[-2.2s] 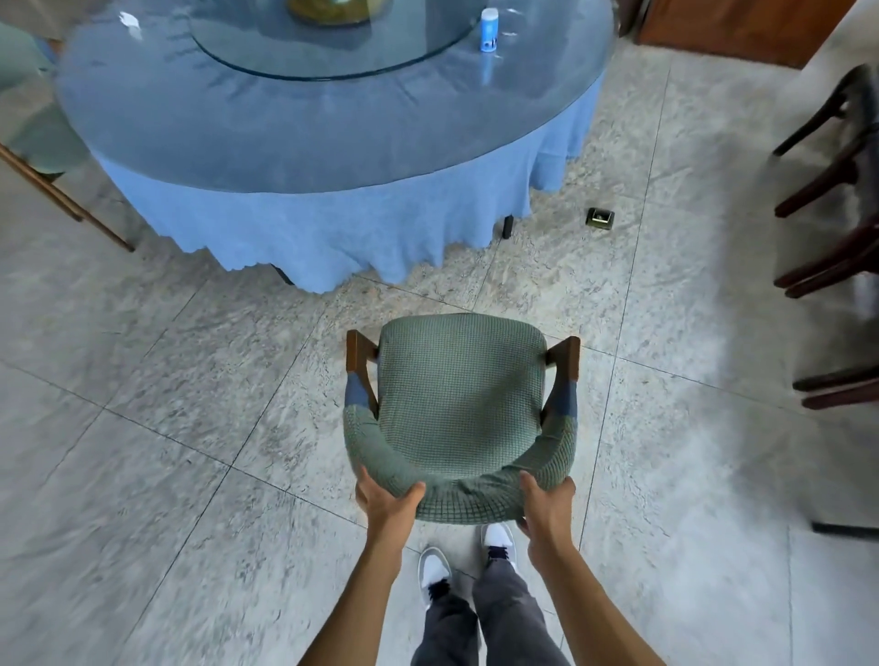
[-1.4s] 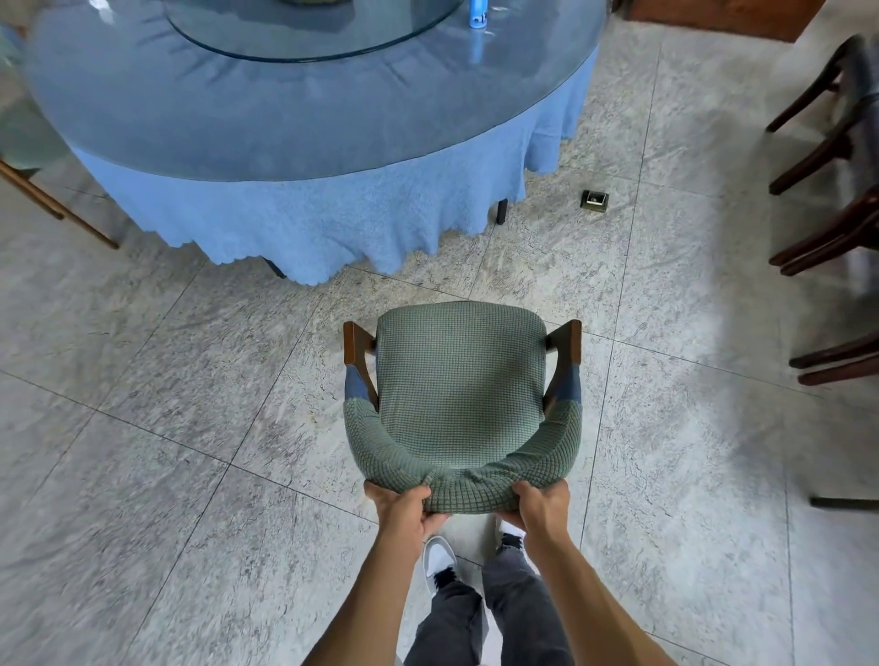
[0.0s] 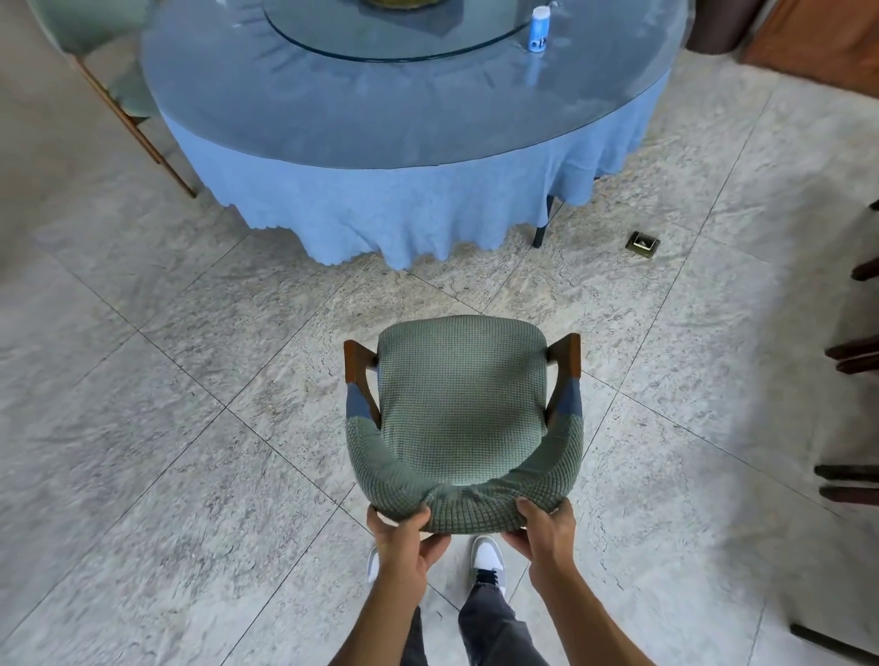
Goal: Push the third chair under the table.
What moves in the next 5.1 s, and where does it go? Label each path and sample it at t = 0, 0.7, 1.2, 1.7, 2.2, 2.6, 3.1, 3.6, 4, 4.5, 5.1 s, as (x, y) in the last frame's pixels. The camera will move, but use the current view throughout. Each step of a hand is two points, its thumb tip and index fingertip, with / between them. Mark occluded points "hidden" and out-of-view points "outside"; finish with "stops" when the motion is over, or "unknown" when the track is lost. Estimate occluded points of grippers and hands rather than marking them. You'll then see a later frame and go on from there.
green upholstered wooden armchair: (463, 419) (469, 407) (463, 356) (445, 278) (438, 229) (442, 193) (446, 170) (446, 161) (445, 162) (442, 144) (426, 78)
left hand: (435, 516)/(389, 495) (438, 507)/(388, 487) (434, 442)/(383, 432) (428, 354)/(391, 346) (417, 295)/(382, 291) (419, 242)/(389, 246) (422, 207)/(392, 208) (426, 179)/(407, 185) (419, 178)/(398, 173) (410, 165)/(392, 169) (379, 28)/outside
right hand: (518, 506)/(537, 495) (522, 496)/(534, 489) (517, 434)/(529, 425) (502, 349)/(514, 336) (488, 293)/(489, 287) (489, 238)/(488, 233) (489, 193)/(487, 186) (481, 168)/(479, 164) (485, 168)/(484, 164) (481, 139)/(481, 142) (432, 11)/outside

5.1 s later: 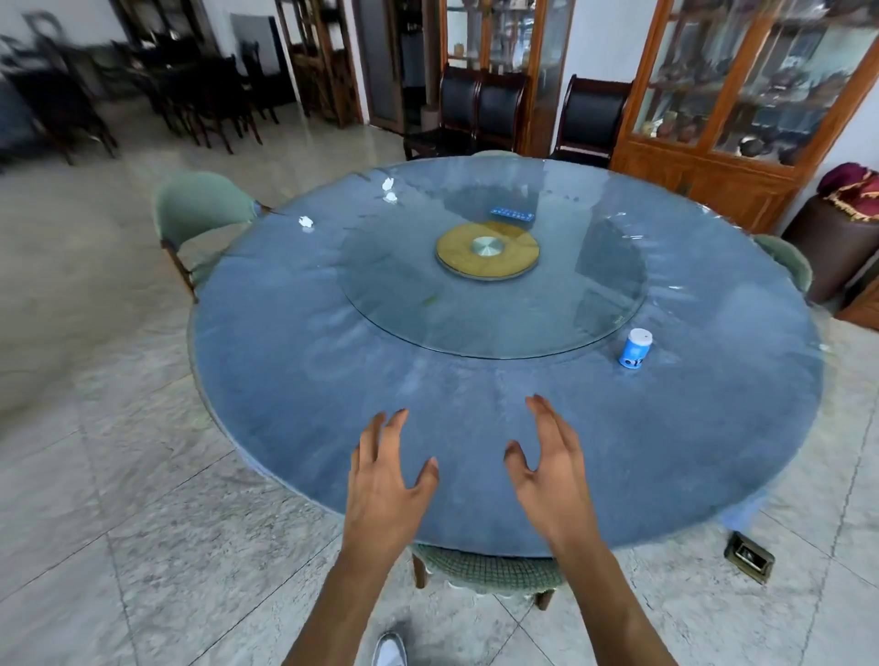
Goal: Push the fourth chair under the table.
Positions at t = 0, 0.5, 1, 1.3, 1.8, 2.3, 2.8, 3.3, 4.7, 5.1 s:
left hand: (431, 459)/(404, 408) (229, 363)/(187, 314) outside outside outside outside outside (0, 135)/outside (62, 87)/(55, 75) (126, 77)/(124, 65)
right hand: (511, 445)/(529, 401) (293, 345)/(310, 291) (42, 334)/(54, 284) (2, 306)/(2, 259) (12, 219)/(12, 184) (37, 189)/(36, 161) (22, 150)/(21, 127) (28, 135)/(27, 114) (81, 92)/(86, 79) (140, 82)/(147, 70)

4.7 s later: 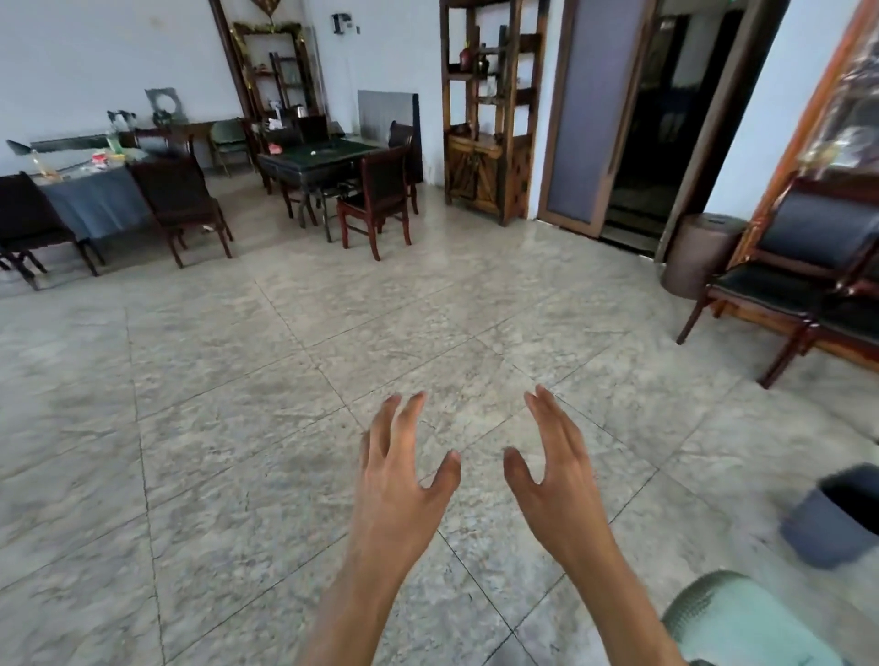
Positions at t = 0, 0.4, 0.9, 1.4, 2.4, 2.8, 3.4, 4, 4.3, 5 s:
green upholstered wooden armchair: (749, 629) (749, 629) (749, 629) (749, 629) (749, 629) outside outside outside outside outside
left hand: (458, 448)/(422, 387) (573, 329)/(553, 286) (806, 329)/(817, 288) outside (782, 624)/(820, 629) (718, 612)/(764, 581) (711, 607)/(756, 578) outside/(753, 638) outside outside
right hand: (507, 448)/(524, 390) (608, 342)/(633, 305) (858, 365)/outside outside outside outside outside outside outside outside

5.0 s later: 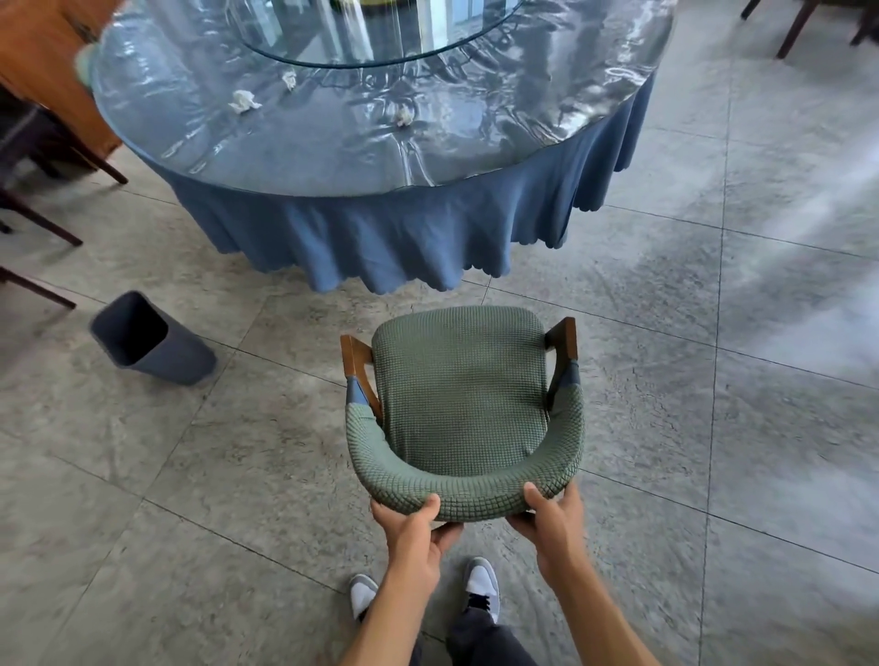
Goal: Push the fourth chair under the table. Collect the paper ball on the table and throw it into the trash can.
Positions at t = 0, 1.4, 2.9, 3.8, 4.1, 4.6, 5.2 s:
green upholstered wooden armchair: (463, 409) (443, 279) (469, 190) (468, 182) (469, 165) (469, 165) hidden
left hand: (441, 502)/(391, 479) (431, 342)/(391, 330) (448, 194)/(416, 191) (444, 186)/(419, 189) (427, 167)/(421, 170) outside outside
right hand: (527, 489)/(537, 477) (504, 327)/(512, 321) (506, 175)/(511, 173) (507, 169)/(514, 172) (507, 123)/(517, 118) outside outside

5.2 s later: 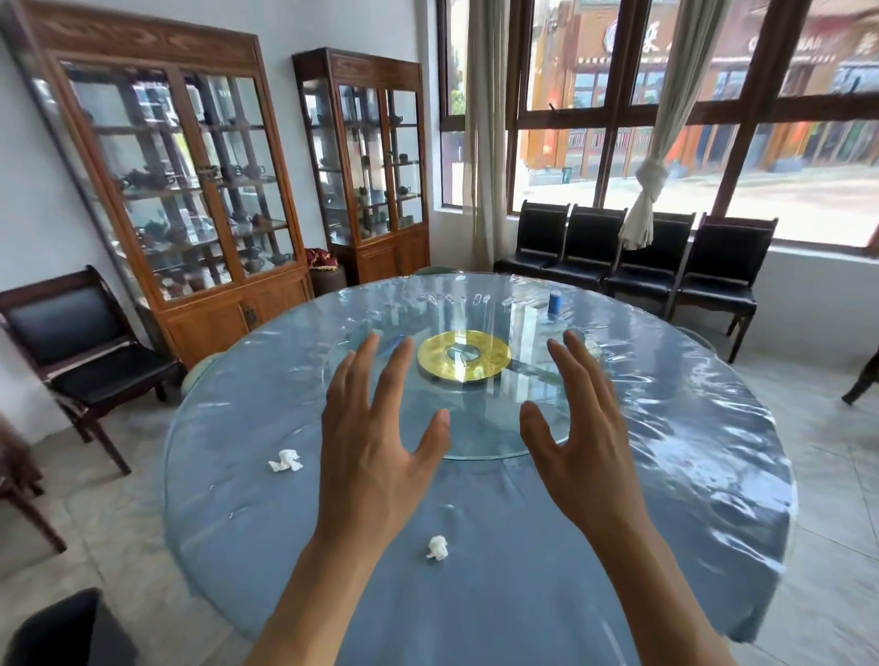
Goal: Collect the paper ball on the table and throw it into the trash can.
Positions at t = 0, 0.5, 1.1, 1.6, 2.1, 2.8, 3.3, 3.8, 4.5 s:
large crumpled white paper ball: (286, 461) (286, 461) (286, 461) (286, 461) (286, 461) (292, 457) (296, 461) (306, 438) (333, 399)
small crumpled white paper ball: (342, 445) (342, 445) (342, 445) (342, 445) (342, 445) (339, 444) (343, 443) (350, 429) (351, 399)
left hand: (441, 409)/(407, 337) (325, 432)/(290, 373) (208, 413)/(195, 375) (257, 410)/(246, 385) (275, 437)/(267, 425) (295, 456)/(293, 443) (296, 462)/(298, 455) (304, 437)/(310, 432) (332, 399)/(333, 395)
right hand: (528, 406)/(550, 341) (401, 424)/(419, 368) (278, 415)/(295, 373) (313, 411)/(329, 384) (327, 427)/(341, 412) (337, 451)/(339, 438) (342, 448)/(342, 440) (348, 429)/(350, 426) (351, 401)/(350, 396)

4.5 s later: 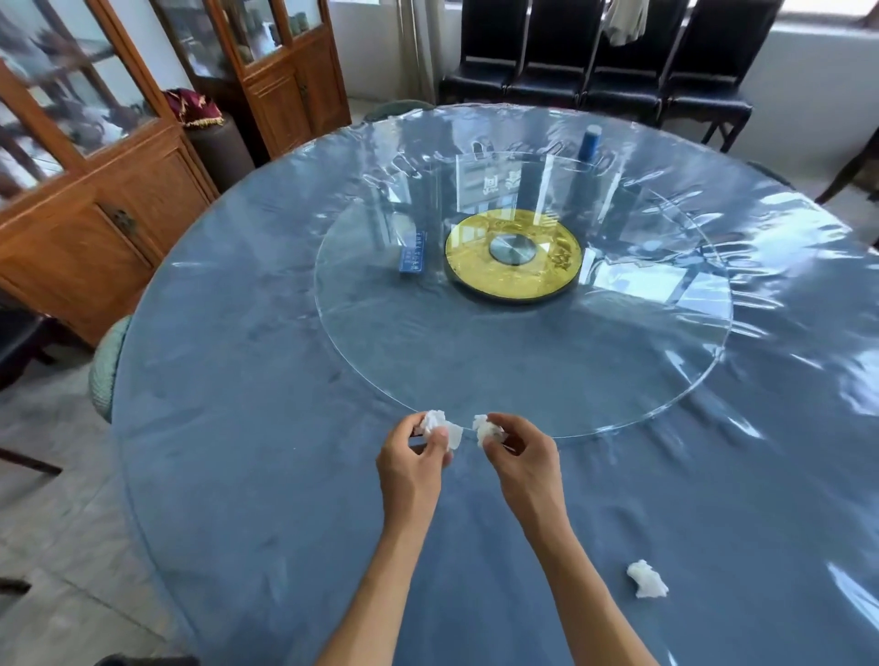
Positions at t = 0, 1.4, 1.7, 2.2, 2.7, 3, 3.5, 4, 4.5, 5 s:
large crumpled white paper ball: (439, 428) (547, 518) (547, 525) (533, 533) (451, 553) (342, 600) outside outside outside outside
small crumpled white paper ball: (486, 430) (529, 487) (529, 493) (511, 507) (425, 531) (309, 581) outside outside outside outside
crumpled white paper ball: (647, 579) (647, 579) (641, 577) (631, 538) (517, 507) (389, 532) outside outside outside outside
left hand: (438, 428)/(437, 420) (545, 479)/(548, 487) (547, 484)/(548, 494) (532, 492)/(535, 505) (441, 510)/(449, 522) (327, 553)/(337, 563) outside outside outside outside
right hand: (485, 431)/(479, 424) (641, 553)/(650, 532) (632, 581)/(627, 564) (618, 538)/(618, 531) (506, 506)/(503, 505) (382, 534)/(376, 525) outside outside outside outside

